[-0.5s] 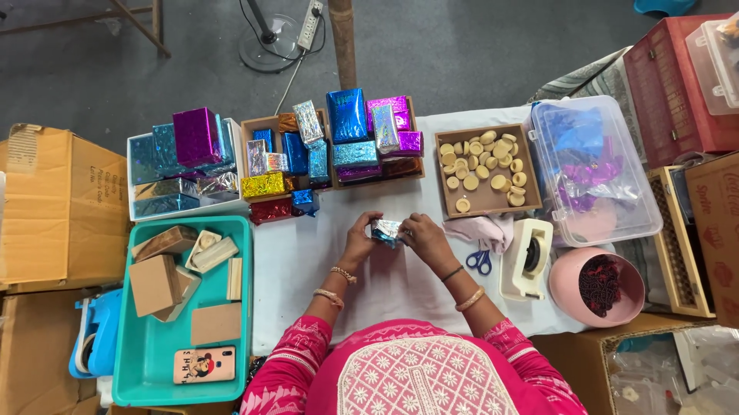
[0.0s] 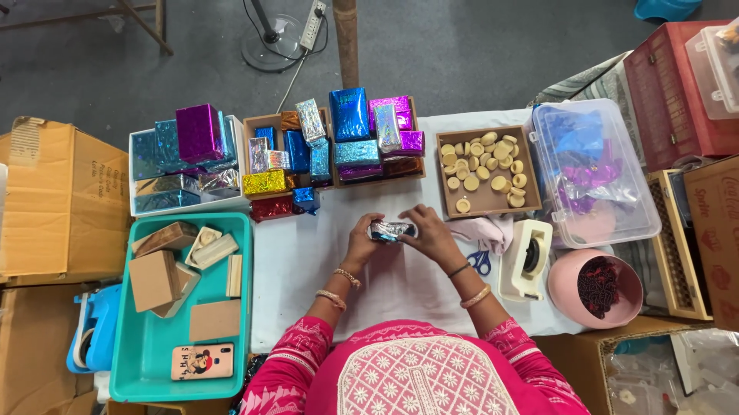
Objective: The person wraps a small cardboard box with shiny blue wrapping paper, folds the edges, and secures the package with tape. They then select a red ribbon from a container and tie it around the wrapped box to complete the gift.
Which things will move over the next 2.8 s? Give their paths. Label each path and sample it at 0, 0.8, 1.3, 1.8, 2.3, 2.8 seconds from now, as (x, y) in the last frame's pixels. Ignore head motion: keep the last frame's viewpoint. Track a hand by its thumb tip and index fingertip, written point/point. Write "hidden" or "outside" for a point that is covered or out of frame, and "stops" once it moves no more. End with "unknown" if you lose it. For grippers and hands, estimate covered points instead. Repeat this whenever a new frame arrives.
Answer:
left hand: (390, 241)/(383, 217) (391, 225)/(385, 221) (391, 219)/(381, 224) (390, 219)/(381, 225) (389, 220)/(383, 220) (380, 232)/(375, 228)
right hand: (400, 233)/(404, 217) (408, 237)/(421, 219) (396, 230)/(404, 218) (397, 221)/(407, 211) (395, 228)/(400, 218) (391, 233)/(395, 217)

